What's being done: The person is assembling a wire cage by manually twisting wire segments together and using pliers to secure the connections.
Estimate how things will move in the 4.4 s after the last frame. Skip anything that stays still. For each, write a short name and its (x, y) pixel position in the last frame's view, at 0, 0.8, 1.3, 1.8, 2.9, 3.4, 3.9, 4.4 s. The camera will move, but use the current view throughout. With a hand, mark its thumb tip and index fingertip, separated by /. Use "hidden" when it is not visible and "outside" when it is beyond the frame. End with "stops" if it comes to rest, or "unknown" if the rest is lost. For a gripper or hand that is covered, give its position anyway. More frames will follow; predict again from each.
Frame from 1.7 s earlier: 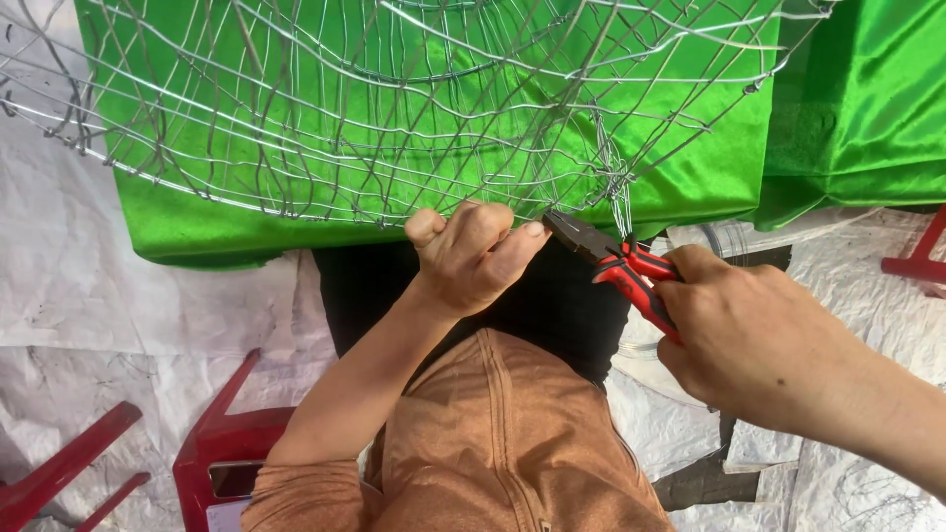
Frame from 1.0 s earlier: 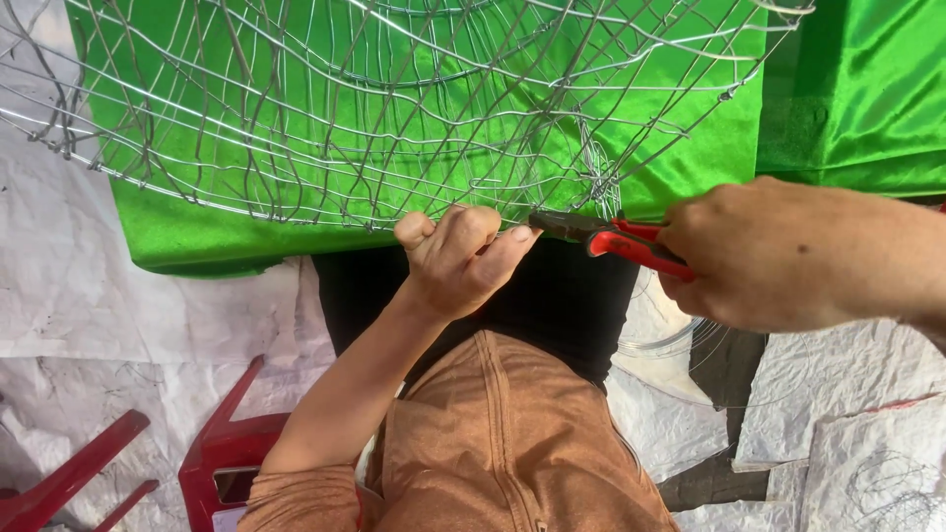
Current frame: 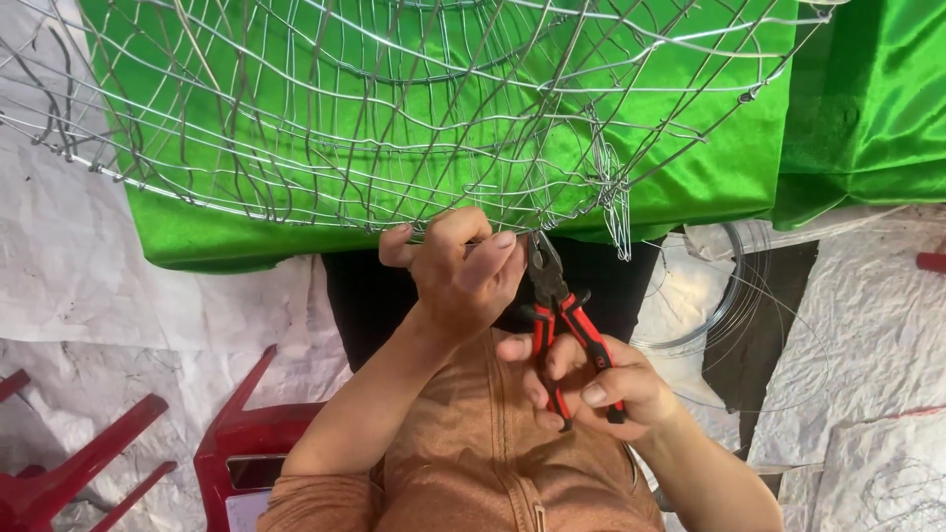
wire mesh cage: (414, 96) (421, 90) (428, 88) (403, 87) (390, 89) (388, 89) (384, 92) (399, 96)
red and black pliers: (562, 322) (568, 324) (667, 359) (703, 115) (713, 129) stops
left hand: (487, 225)/(513, 230) (491, 224)/(513, 235) (542, 220)/(516, 226) (533, 217)/(519, 210) (533, 228)/(537, 197) (534, 226)/(547, 201) (544, 227)/(557, 196) (539, 224)/(552, 188)
right hand: (593, 404)/(558, 378) (585, 391)/(569, 369) (658, 404)/(647, 388) (685, 155)/(718, 148) (531, 226)/(542, 219) (531, 223)/(543, 221) (543, 215)/(555, 212) (634, 293)/(634, 278)

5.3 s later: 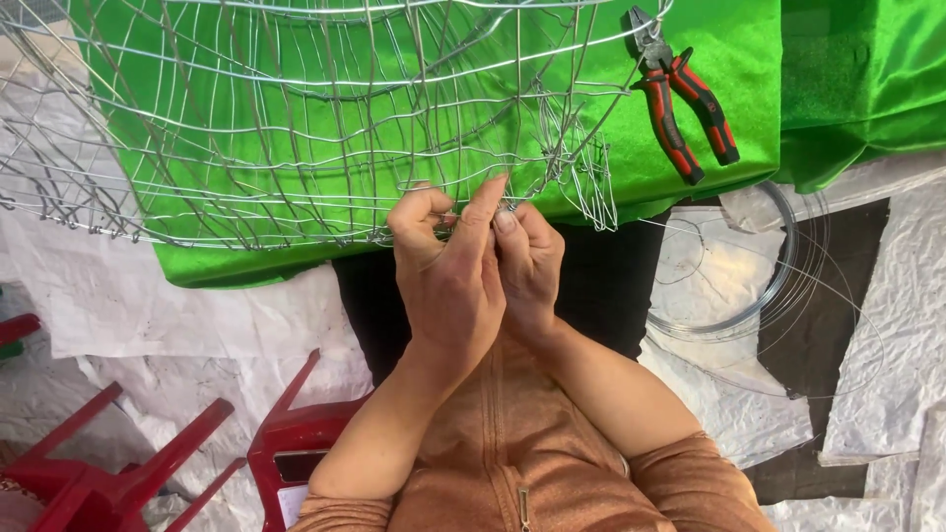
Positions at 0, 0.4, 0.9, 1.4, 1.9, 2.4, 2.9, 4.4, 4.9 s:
wire mesh cage: (325, 111) (329, 112) (331, 110) (378, 71) (376, 26) outside outside outside outside
left hand: (490, 218)/(502, 182) (488, 220)/(501, 183) (478, 227)/(504, 185) (39, 283)/outside outside outside (169, 177)/(150, 170) (197, 199)/(206, 163) (187, 197)/(228, 131)
right hand: (505, 215)/(494, 242) (497, 214)/(502, 249) (492, 216)/(499, 250) (533, 218)/(523, 214) (564, 168)/(531, 150) (657, 9)/(601, 53) outside (305, 153)/(316, 121) (428, 74)/outside

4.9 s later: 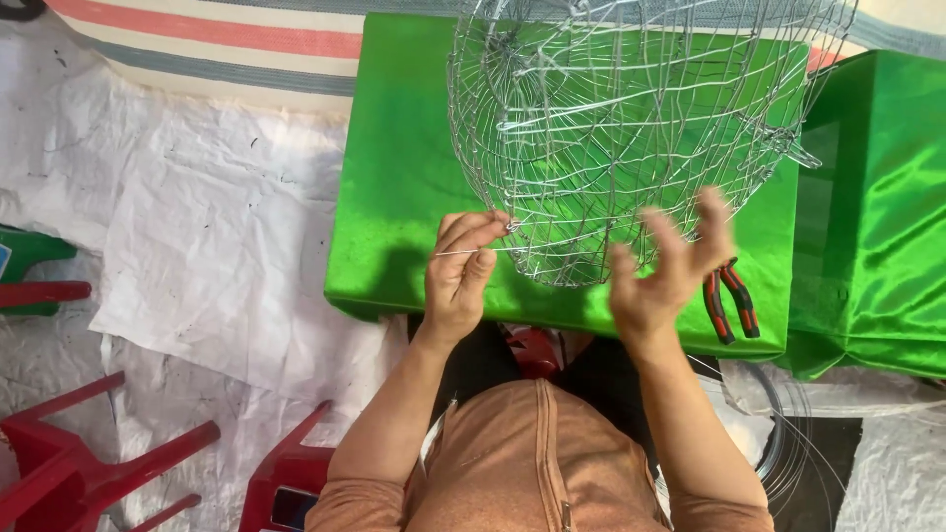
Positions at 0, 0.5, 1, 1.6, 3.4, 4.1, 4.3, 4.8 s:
wire mesh cage: (628, 126) (662, 87) (619, 76) (590, 181) (597, 188) (604, 186) (596, 171) (561, 127)
left hand: (490, 253)/(510, 227) (673, 122)/(652, 113) (754, 188)/(748, 191) (557, 319)/(557, 319) unknown
right hand: (621, 234)/(648, 202) (758, 154)/(777, 121) (762, 136)/(706, 81) (589, 307)/(570, 290) (677, 321)/(680, 312) (673, 330)/(705, 309) (687, 313)/(699, 299) (671, 282)/(736, 259)

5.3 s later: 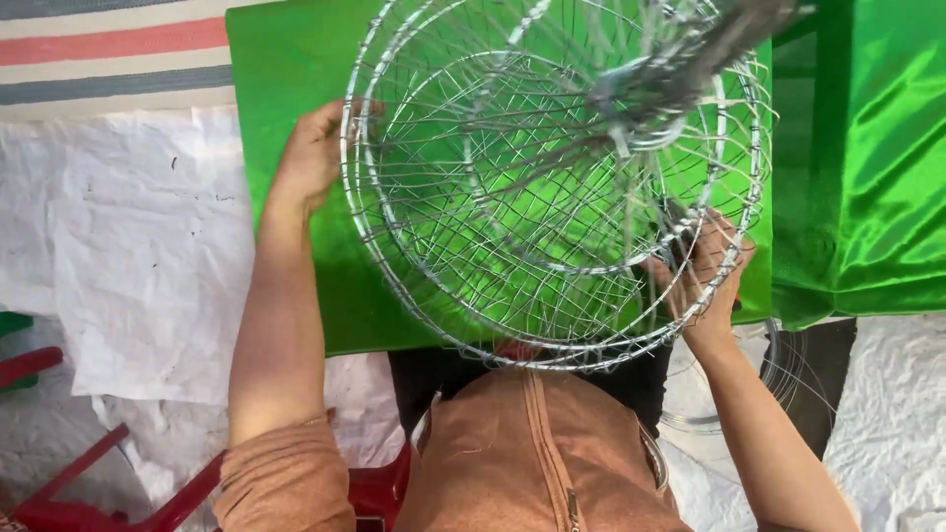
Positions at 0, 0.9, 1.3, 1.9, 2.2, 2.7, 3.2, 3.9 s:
left hand: (353, 122)/(371, 102) (308, 151)/(289, 111) (293, 103)/(247, 73) (344, 149)/(287, 58) (349, 155)/(299, 52) (356, 153)/(288, 52) (342, 126)/(264, 51) (329, 159)/(291, 61)
right hand: (646, 256)/(683, 231) (635, 201)/(642, 148) (659, 205)/(654, 139) (623, 198)/(660, 112) (616, 194)/(661, 108) (670, 149)/(673, 94) (642, 146)/(671, 147) (644, 119)/(661, 127)

